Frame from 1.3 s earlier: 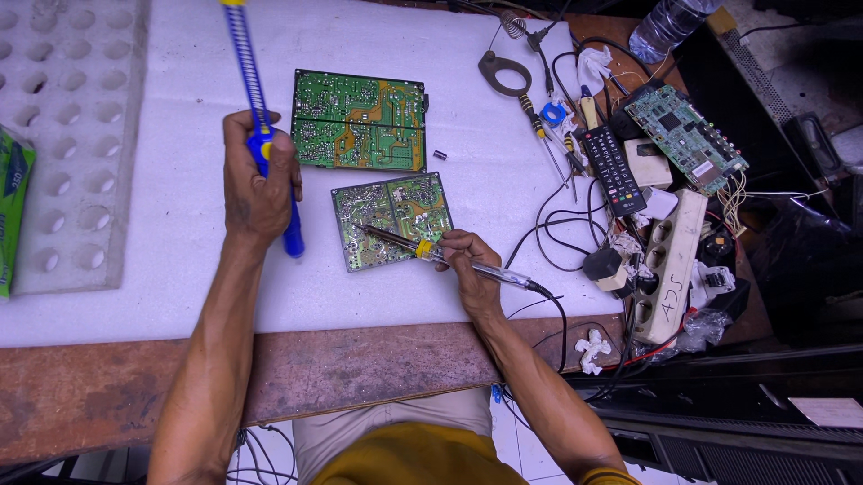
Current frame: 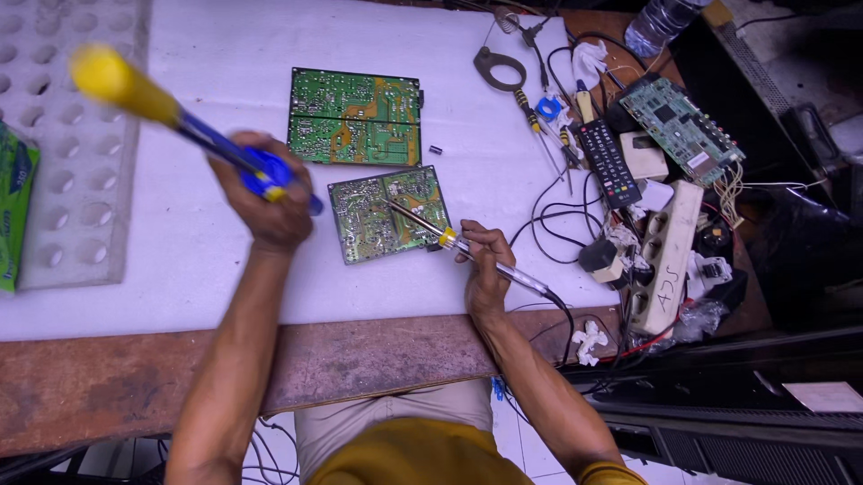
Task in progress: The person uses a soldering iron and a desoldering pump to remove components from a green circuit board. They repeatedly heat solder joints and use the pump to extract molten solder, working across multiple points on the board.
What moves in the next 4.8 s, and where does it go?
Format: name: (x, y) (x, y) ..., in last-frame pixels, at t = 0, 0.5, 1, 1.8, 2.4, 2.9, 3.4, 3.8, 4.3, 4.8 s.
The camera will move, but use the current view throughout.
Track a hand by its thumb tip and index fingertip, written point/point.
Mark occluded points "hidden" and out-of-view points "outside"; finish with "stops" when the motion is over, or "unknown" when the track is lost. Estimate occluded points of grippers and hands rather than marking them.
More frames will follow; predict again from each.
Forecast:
blue and yellow desoldering pump: (249, 164) (318, 187) (317, 193) (325, 197) (322, 196) (328, 196) (321, 201) (321, 205) (320, 210) (313, 205)
left hand: (298, 194)/(259, 138) (335, 215)/(327, 194) (333, 224)/(323, 194) (336, 234)/(323, 196) (339, 227)/(320, 200) (338, 231)/(328, 194) stops

